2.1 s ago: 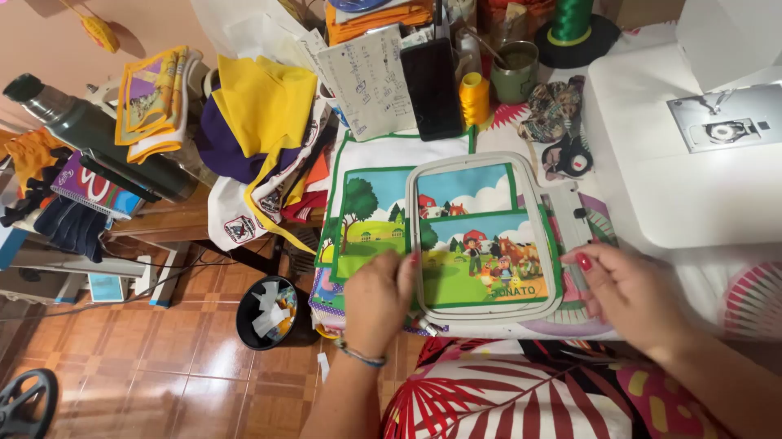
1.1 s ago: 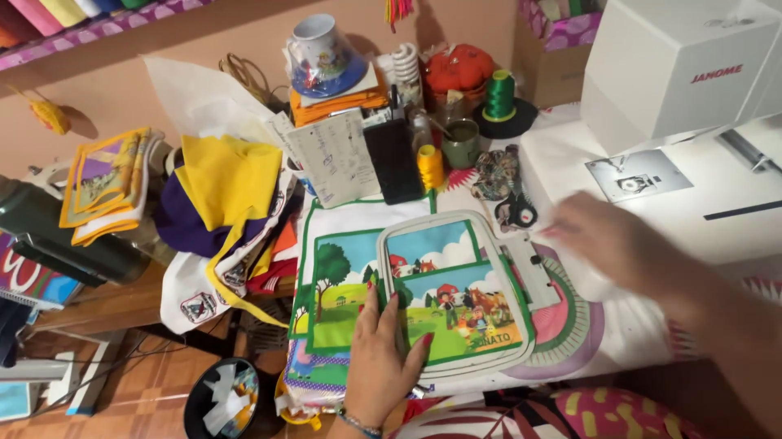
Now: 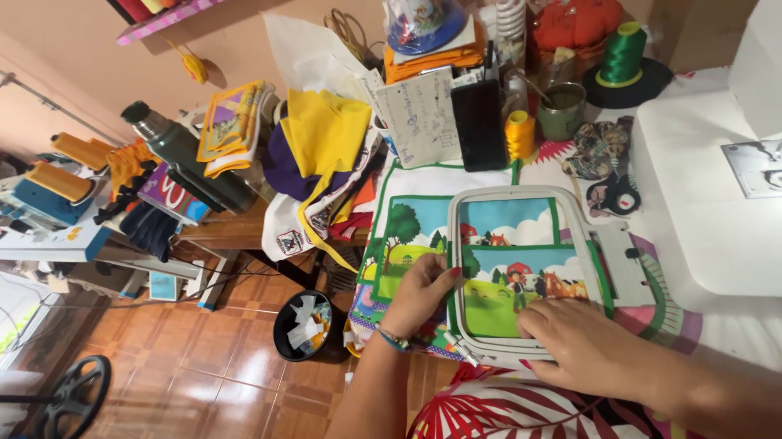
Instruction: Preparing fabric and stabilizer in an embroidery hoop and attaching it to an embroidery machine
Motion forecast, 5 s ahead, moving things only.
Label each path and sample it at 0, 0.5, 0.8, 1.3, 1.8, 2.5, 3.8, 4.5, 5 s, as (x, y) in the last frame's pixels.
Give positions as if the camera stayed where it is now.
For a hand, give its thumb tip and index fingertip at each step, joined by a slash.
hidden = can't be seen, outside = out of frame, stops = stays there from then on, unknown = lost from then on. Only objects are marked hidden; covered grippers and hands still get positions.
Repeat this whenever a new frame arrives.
grey inner embroidery hoop ring: (528, 271) (528, 258) (532, 304) (658, 274) (711, 289) (741, 292) hidden (755, 184) (755, 184)
small farm-print cloth with embroidered name: (528, 290) (525, 282) (522, 293) (522, 293) (522, 293) (522, 293) (537, 285) (605, 249) (467, 262)
white stabilizer strip: hidden hidden hidden hidden hidden hidden hidden (512, 306) (472, 310)
left hand: (456, 271)/(451, 271) (458, 291)/(464, 269) (447, 284)/(438, 261) (572, 153)/(547, 112) outside outside (468, 300)/(442, 263) (511, 304)/(497, 281) (429, 237)/(426, 229)
right hand: (531, 363)/(531, 342) (516, 347)/(538, 331) (570, 374)/(546, 350) (690, 370)/(644, 334) (756, 389)/(755, 395) outside (615, 353)/(609, 332) (589, 271)/(596, 239) (564, 290)/(544, 257)

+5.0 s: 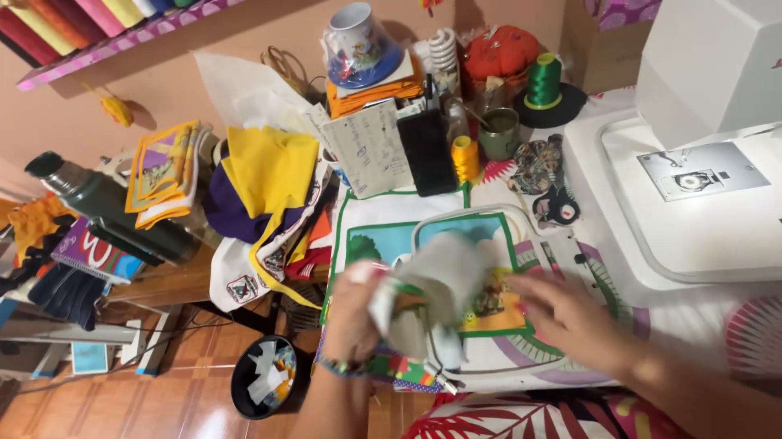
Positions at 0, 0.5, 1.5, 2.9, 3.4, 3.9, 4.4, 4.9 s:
small farm-print cloth with embroidered name: (430, 290) (409, 279) (423, 275) (423, 280) (427, 278) (431, 283) (432, 291) (437, 290)
white stabilizer strip: (442, 341) (432, 357) (433, 356) (425, 356) (423, 359) (424, 358) (425, 366) (429, 366)
black-handled scissors: hidden (544, 194) (514, 216) (583, 362) (520, 333) (522, 329) (519, 330) (501, 331)
left hand: (390, 273)/(386, 265) (435, 285)/(427, 268) (439, 296)/(444, 291) (440, 309)/(441, 294) (433, 310)/(437, 288) (436, 316)/(442, 299) (444, 322)/(450, 303) (454, 335)/(461, 322)
right hand: (526, 308)/(503, 278) (538, 198)/(541, 194) (550, 263)/(534, 244) (593, 388)/(575, 356) (545, 363)/(523, 328) (536, 330)/(518, 321) (534, 352)/(518, 330) (520, 353)/(503, 332)

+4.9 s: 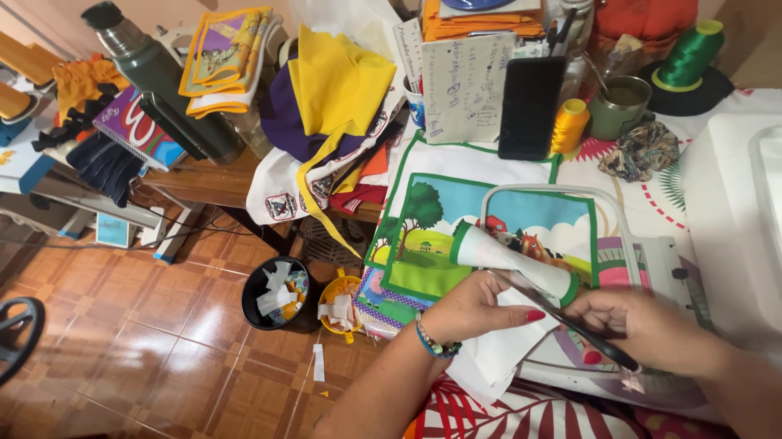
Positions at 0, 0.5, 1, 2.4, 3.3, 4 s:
small farm-print cloth with embroidered name: (513, 262) (509, 267) (502, 261) (493, 192) stops
white stabilizer strip: (501, 341) (506, 359) (507, 358) (512, 341) (551, 337) (552, 337)
black-handled scissors: (572, 323) (630, 234) (668, 269) stops
left hand: (540, 318)/(551, 306) (542, 334)/(546, 320) (544, 333)/(548, 322) (526, 279)/(525, 299) (485, 317)/(449, 327) (417, 236)/(389, 241)
right hand: (580, 350)/(566, 323) (637, 268)/(661, 258) (559, 291)/(524, 279) (531, 300)/(514, 265) (624, 350)/(629, 330) (580, 412)/(561, 354)

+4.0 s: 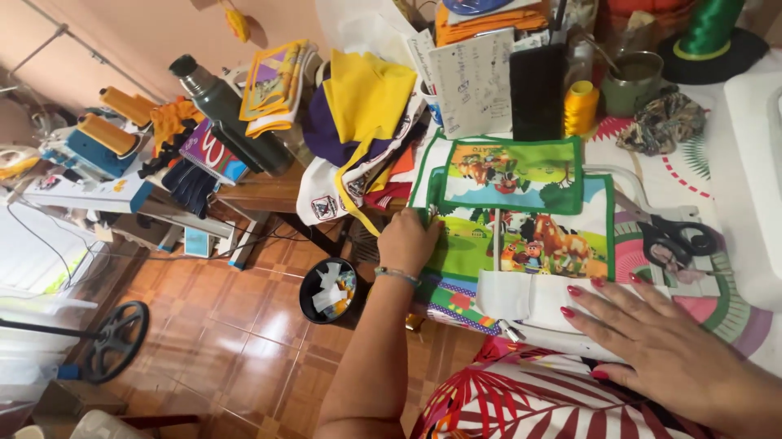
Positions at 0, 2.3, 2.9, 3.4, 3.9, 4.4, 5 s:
large green-edged farm-print cloth: (519, 232) (652, 323) (687, 348) (736, 385) (580, 282) (573, 264) (564, 262)
white stabilizer strip: (562, 301) hidden (584, 304) (585, 306) (508, 312) hidden hidden
left hand: (440, 221)/(416, 227) (522, 265)/(533, 211) (560, 297)/(596, 271) (539, 287)/(578, 284) (503, 293)/(504, 300) (482, 263)/(494, 253) (500, 261)/(520, 251)

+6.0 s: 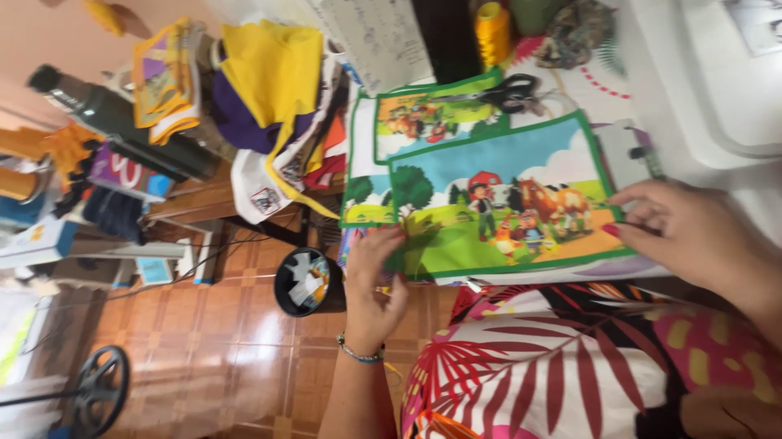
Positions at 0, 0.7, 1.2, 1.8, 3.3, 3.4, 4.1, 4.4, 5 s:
large green-edged farm-print cloth: (507, 201) (508, 195) (507, 195) (505, 199) (517, 155) (521, 155) (517, 179) (515, 181) (498, 186)
white stabilizer strip: hidden hidden hidden hidden (479, 267) (479, 267) (479, 267) (482, 278) (433, 320)
left hand: (397, 274)/(405, 241) (379, 245)/(385, 237) (372, 247)/(380, 239) (431, 279)/(406, 229) (420, 255)/(426, 251) (419, 262)/(424, 259) (423, 283)/(436, 263) (436, 275)/(440, 261) (416, 213)/(416, 197)
right hand: (617, 232)/(616, 204) (623, 224)/(620, 210) (620, 227)/(614, 211) (607, 227)/(598, 199) (627, 83)/(598, 74) (611, 93)/(622, 105) (565, 250)/(543, 232) (551, 249)/(530, 232) (566, 202)/(556, 185)

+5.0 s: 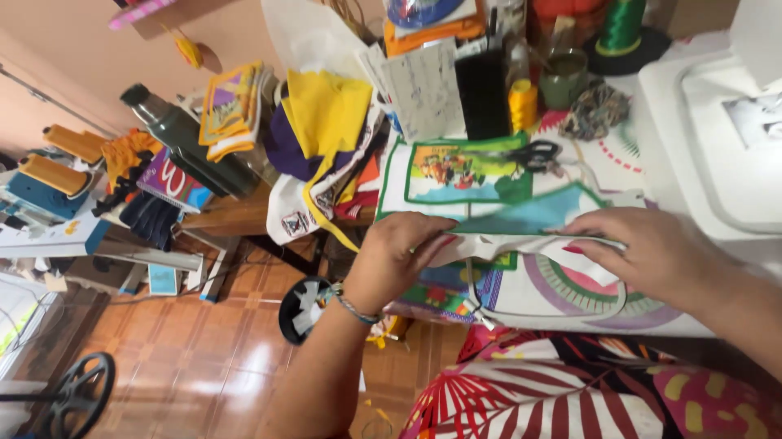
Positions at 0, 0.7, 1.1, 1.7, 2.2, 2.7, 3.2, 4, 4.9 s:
large green-edged farm-print cloth: (519, 226) (535, 176) (577, 186) (573, 236) (565, 235) (563, 230) (563, 232) (568, 231) (571, 233)
white stabilizer strip: (507, 248) (522, 132) hidden hidden hidden hidden hidden hidden hidden
left hand: (449, 237)/(450, 223) (438, 112)/(423, 126) (457, 258)/(472, 248) (469, 297)/(480, 283) (452, 286)/(462, 275) (459, 286)/(469, 274) (459, 281)/(468, 269) (458, 291)/(469, 279) (479, 272)/(480, 238)
right hand: (579, 249)/(570, 233) (590, 99)/(587, 102) (630, 251)/(614, 241) (640, 308)/(613, 296) (635, 316)/(592, 296) (617, 298)/(601, 292) (632, 301)/(601, 290) (625, 309)/(608, 301) (630, 314)/(612, 301)

